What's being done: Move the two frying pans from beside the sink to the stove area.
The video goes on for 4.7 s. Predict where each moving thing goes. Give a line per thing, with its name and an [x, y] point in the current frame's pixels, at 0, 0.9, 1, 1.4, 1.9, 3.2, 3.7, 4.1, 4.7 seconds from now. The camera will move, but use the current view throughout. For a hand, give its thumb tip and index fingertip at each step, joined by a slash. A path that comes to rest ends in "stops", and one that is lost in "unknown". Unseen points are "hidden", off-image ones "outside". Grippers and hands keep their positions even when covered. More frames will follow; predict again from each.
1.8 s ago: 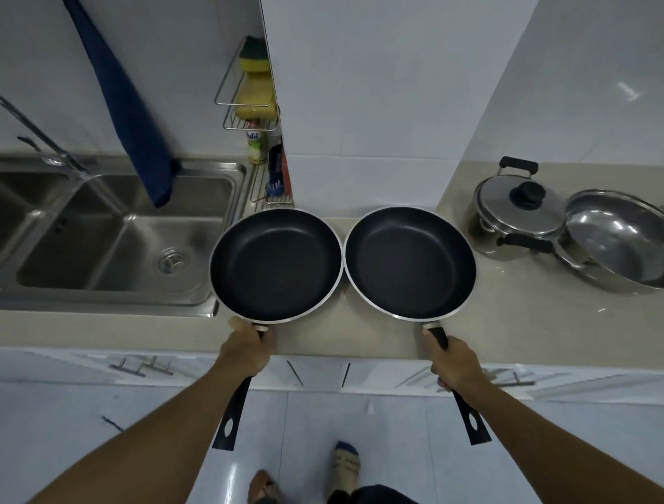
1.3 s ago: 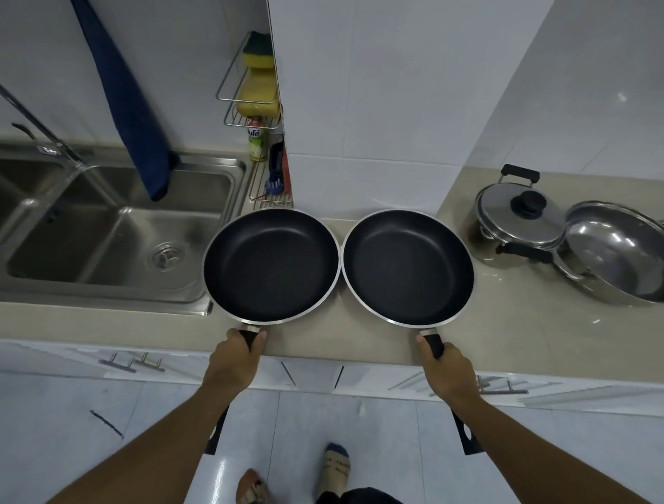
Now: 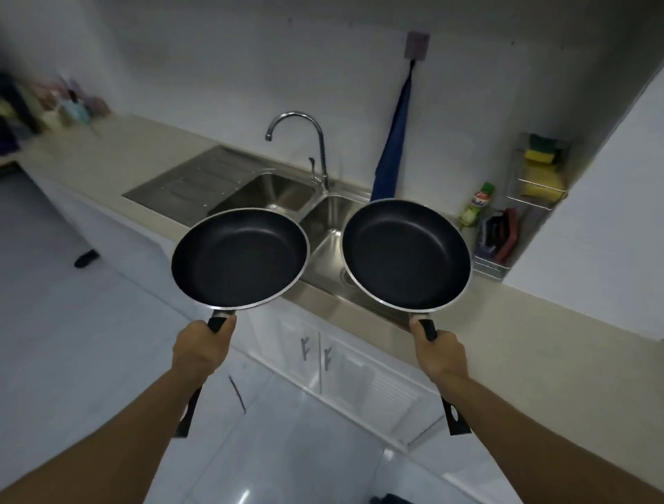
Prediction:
black frying pan: [241, 259] [123, 210] [113, 204] [84, 176] [81, 150] [102, 146] [112, 142] [126, 145] [134, 145]
black frying pan: [406, 256] [246, 186] [233, 183] [198, 164] [180, 141] [144, 135] [149, 133] [144, 129] [136, 124]
left hand: [233, 314]/[217, 345] [121, 243]/[114, 267] [110, 233]/[103, 254] [70, 197]/[62, 217] [67, 159]/[62, 179] [64, 141]/[55, 152] [73, 137]/[61, 145] [75, 134]/[72, 145] [76, 131]/[74, 139]
right hand: [415, 319]/[418, 350] [263, 218]/[271, 238] [248, 215]/[256, 233] [204, 194]/[209, 211] [181, 165]/[189, 182] [134, 153]/[133, 167] [136, 151]/[135, 165] [123, 146]/[123, 160] [114, 140]/[111, 153]

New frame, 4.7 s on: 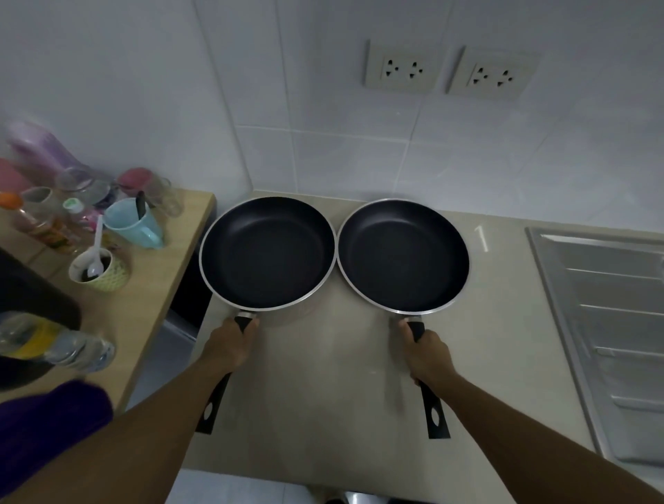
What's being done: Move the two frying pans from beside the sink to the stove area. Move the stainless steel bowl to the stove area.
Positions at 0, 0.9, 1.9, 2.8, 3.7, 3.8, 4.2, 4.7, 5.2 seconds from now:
black frying pan: [268, 254] [252, 234] [258, 219] [258, 219] hidden hidden hidden hidden hidden
black frying pan: [403, 257] [372, 242] [375, 242] [375, 242] hidden hidden hidden hidden hidden
left hand: [256, 318]/[236, 329] [235, 289]/[211, 297] [275, 276]/[264, 270] outside outside outside outside unknown
right hand: [401, 320]/[408, 352] [366, 303]/[374, 333] [368, 318]/[369, 332] outside outside outside unknown

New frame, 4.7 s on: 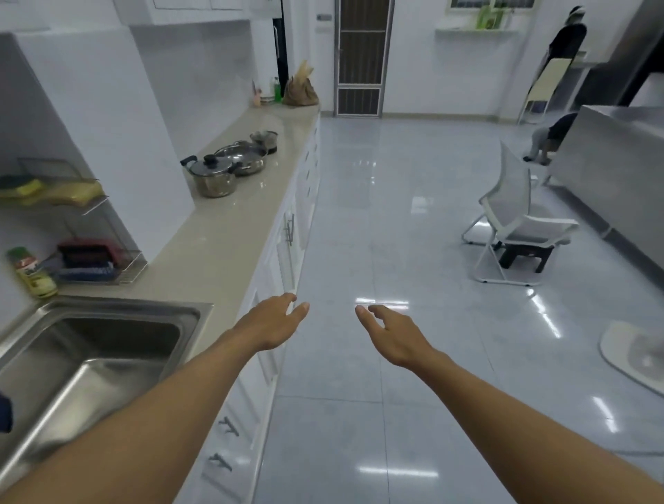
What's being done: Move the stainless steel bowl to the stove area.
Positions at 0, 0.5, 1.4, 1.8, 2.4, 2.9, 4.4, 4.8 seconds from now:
wide stainless steel bowl with handles: [242, 158] [242, 158] [242, 158] [242, 158] [242, 158] [242, 158] [252, 159] [256, 163]
left hand: [306, 303]/[293, 295] [294, 219]/[286, 222] [290, 159]/[280, 164] [279, 142]/[270, 146] [252, 135]/[245, 140] [233, 136]/[231, 144] [242, 157]/[232, 157] [252, 165]/[247, 172]
right hand: [359, 306]/[369, 307] [340, 222]/[348, 231] [326, 156]/[329, 168] [314, 142]/[318, 151] [280, 127]/[283, 137] [253, 127]/[256, 136] [237, 150]/[237, 154] [238, 153]/[238, 156]

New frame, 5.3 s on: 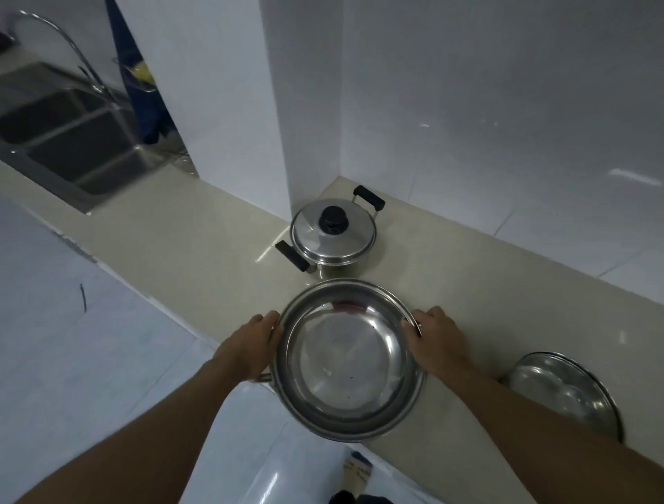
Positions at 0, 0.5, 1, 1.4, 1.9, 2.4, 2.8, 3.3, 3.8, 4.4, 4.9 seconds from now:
wide stainless steel bowl with handles: [348, 360] [181, 407] [24, 373] outside outside outside outside outside outside outside outside
left hand: [284, 323]/[281, 329] [76, 404]/[74, 404] outside outside outside outside outside outside outside outside outside
right hand: [406, 322]/[412, 327] [242, 342]/[258, 347] [75, 299]/[101, 307] [3, 240]/[27, 248] outside outside outside outside outside outside outside

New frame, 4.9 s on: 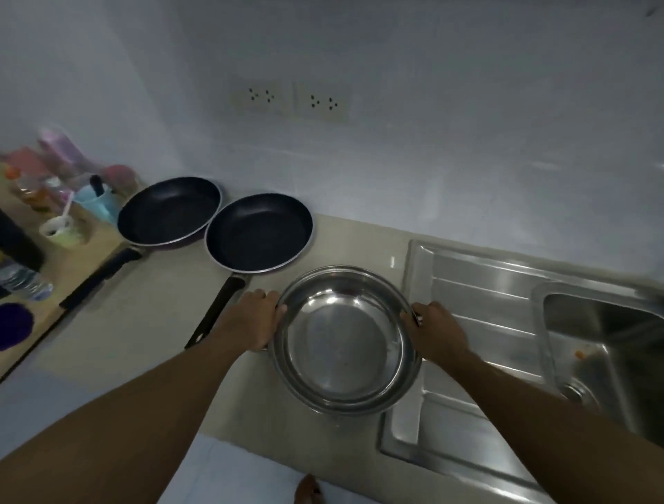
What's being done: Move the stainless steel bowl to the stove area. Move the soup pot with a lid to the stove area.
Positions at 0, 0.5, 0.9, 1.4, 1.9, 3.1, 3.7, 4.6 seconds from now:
wide stainless steel bowl with handles: [345, 340] [341, 331] [338, 327] [347, 303] [361, 264] [367, 248] [367, 248] hidden
left hand: [282, 304]/[271, 308] [292, 291]/[284, 292] [294, 305]/[291, 275] [311, 286]/[305, 256] [328, 248]/[323, 223] [353, 237]/[348, 219] [528, 336]/[510, 314] outside
right hand: [402, 311]/[408, 325] [397, 310]/[405, 319] [379, 322]/[404, 303] [385, 298]/[413, 281] [397, 259]/[420, 243] [423, 261]/[445, 247] [638, 428]/outside unknown

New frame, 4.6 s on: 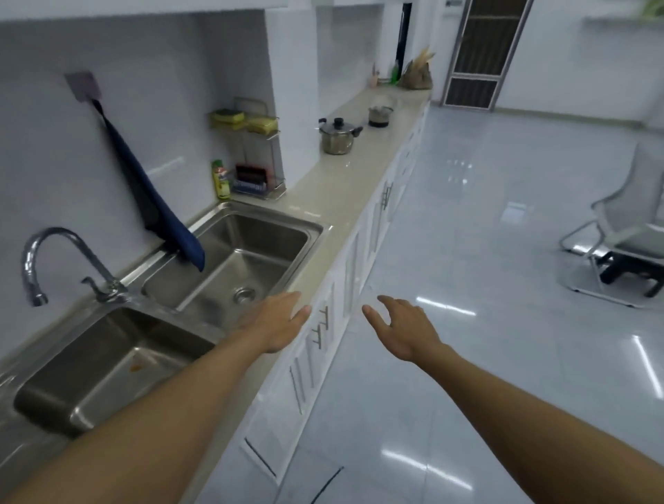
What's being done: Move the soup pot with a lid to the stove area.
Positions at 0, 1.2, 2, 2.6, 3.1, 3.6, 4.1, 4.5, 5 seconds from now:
left hand: [308, 306]/[300, 295] [397, 161]/[387, 166] [384, 122]/[375, 128] [356, 111]/[353, 120] [341, 124]/[333, 129] [338, 128]/[330, 128] [334, 123]/[323, 122] [337, 124]/[326, 125] [339, 125]/[328, 131]
right hand: [367, 307]/[380, 296] [448, 170]/[450, 180] [424, 127]/[425, 134] [392, 114]/[391, 121] [359, 122]/[356, 129] [351, 129]/[355, 127] [356, 123]/[354, 119] [353, 121]/[351, 121] [350, 118]/[345, 121]

